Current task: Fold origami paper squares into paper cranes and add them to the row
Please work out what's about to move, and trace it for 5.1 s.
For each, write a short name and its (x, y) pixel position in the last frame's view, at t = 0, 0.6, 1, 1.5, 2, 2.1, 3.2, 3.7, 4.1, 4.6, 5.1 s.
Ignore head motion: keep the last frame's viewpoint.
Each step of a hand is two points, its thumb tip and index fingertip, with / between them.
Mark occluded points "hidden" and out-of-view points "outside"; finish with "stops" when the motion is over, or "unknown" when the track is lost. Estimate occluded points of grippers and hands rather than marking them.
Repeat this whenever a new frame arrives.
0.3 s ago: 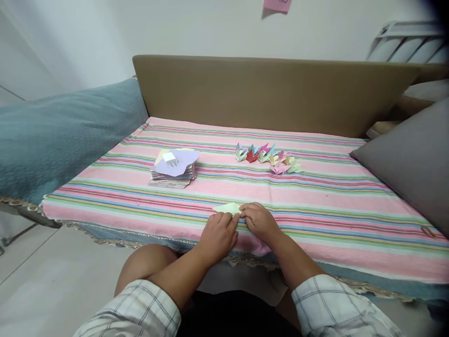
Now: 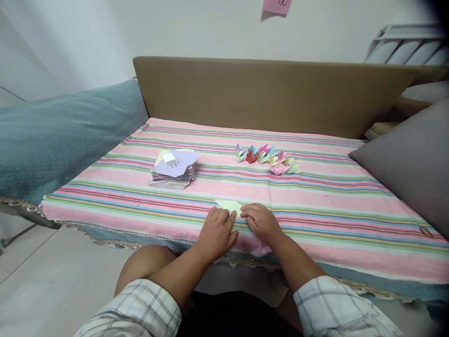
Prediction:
left hand: (236, 232)/(237, 213) (235, 219)/(233, 209) (224, 212)/(232, 206) (231, 211)/(232, 206) (232, 211)/(237, 207) (233, 212)/(239, 210) (233, 212)/(228, 213) (230, 211)/(226, 213) (228, 212)/(234, 206) (227, 210)/(234, 207) (225, 214)/(231, 215)
right hand: (249, 216)/(240, 217) (246, 208)/(237, 207) (243, 206)/(236, 205) (240, 212)/(233, 211) (238, 217)/(236, 216) (238, 217)/(236, 216) (239, 212)/(239, 217) (239, 212)/(241, 217) (239, 212)/(235, 208) (240, 211)/(234, 211) (239, 212)/(234, 211)

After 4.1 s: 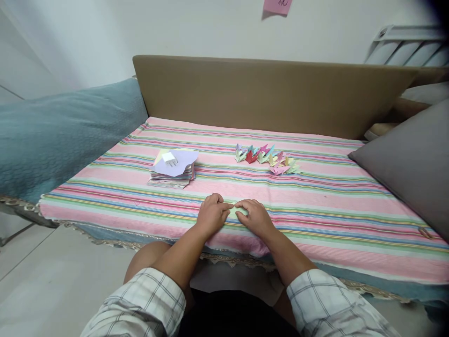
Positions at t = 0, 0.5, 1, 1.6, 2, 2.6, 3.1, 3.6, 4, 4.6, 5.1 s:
left hand: (227, 212)/(233, 206) (226, 210)/(233, 207) (224, 214)/(230, 215) (228, 223)/(234, 217) (230, 223)/(238, 216) (220, 213)/(218, 212) (232, 223)/(235, 210) (230, 224)/(228, 222) (229, 217)/(226, 220) (230, 215)/(231, 214) (228, 209)/(224, 200)
right hand: (238, 212)/(234, 208) (239, 211)/(233, 211) (238, 211)/(233, 211) (239, 212)/(232, 210) (241, 213)/(232, 207) (241, 213)/(232, 210) (242, 213)/(235, 212) (234, 233)/(232, 220) (235, 221)/(234, 221) (238, 214)/(233, 212) (238, 209)/(236, 208)

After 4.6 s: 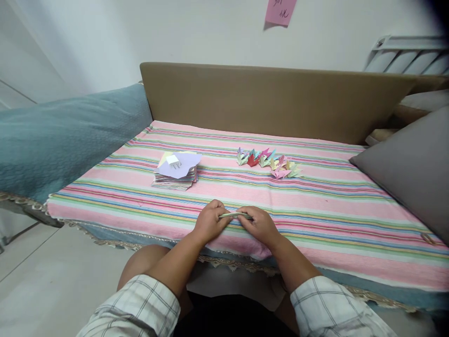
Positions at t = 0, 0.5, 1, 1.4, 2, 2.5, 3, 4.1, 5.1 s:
left hand: (232, 217)/(233, 216) (231, 211)/(227, 202) (233, 221)/(239, 217) (234, 222)/(239, 219) (228, 216)/(227, 217) (219, 207)/(225, 197) (234, 219)/(235, 216) (234, 214)/(230, 216) (228, 212)/(234, 210)
right hand: (240, 216)/(235, 214) (240, 211)/(239, 210) (238, 212)/(238, 209) (247, 206)/(247, 203) (232, 235)/(234, 211) (232, 234)/(234, 211) (244, 217)/(238, 215) (242, 213)/(244, 218) (241, 212)/(244, 212)

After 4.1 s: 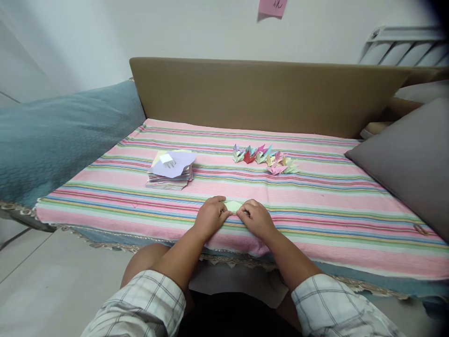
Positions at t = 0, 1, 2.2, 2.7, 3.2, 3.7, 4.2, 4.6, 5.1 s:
left hand: (230, 212)/(227, 214) (224, 211)/(230, 209) (234, 228)/(242, 219) (237, 228)/(241, 214) (234, 222)/(237, 216) (227, 217)/(232, 216) (231, 217)/(231, 216) (229, 213)/(227, 217) (229, 211)/(226, 215)
right hand: (238, 211)/(240, 216) (238, 210)/(241, 210) (241, 211)/(234, 205) (243, 211)/(239, 213) (245, 211)/(238, 212) (239, 217)/(236, 213) (236, 214)/(234, 216) (235, 215)/(236, 215) (238, 211)/(239, 216)

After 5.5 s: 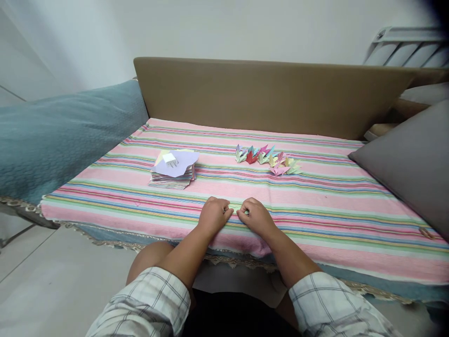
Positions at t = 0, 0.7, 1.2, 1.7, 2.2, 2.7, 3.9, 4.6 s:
left hand: (231, 210)/(228, 215) (230, 210)/(227, 214) (230, 211)/(227, 214) (231, 210)/(228, 215) (226, 210)/(224, 204) (227, 212)/(234, 208) (233, 208)/(236, 208) (241, 203)/(240, 204)
right hand: (240, 211)/(243, 215) (244, 212)/(232, 212) (243, 214)/(233, 215) (242, 210)/(237, 205) (237, 212)/(234, 208) (237, 212)/(234, 207) (257, 199)/(253, 194) (241, 202)/(240, 200)

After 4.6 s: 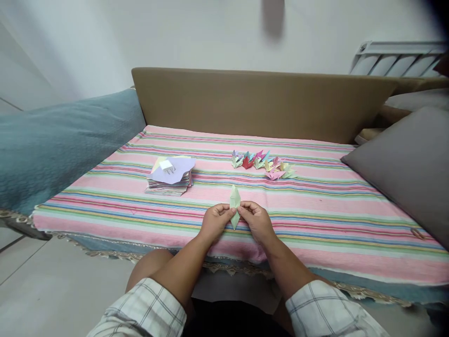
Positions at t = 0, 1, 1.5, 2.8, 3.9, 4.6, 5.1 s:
left hand: (238, 210)/(237, 210) (235, 209)/(234, 214) (233, 209)/(238, 216) (233, 211)/(235, 217) (232, 210)/(233, 217) stops

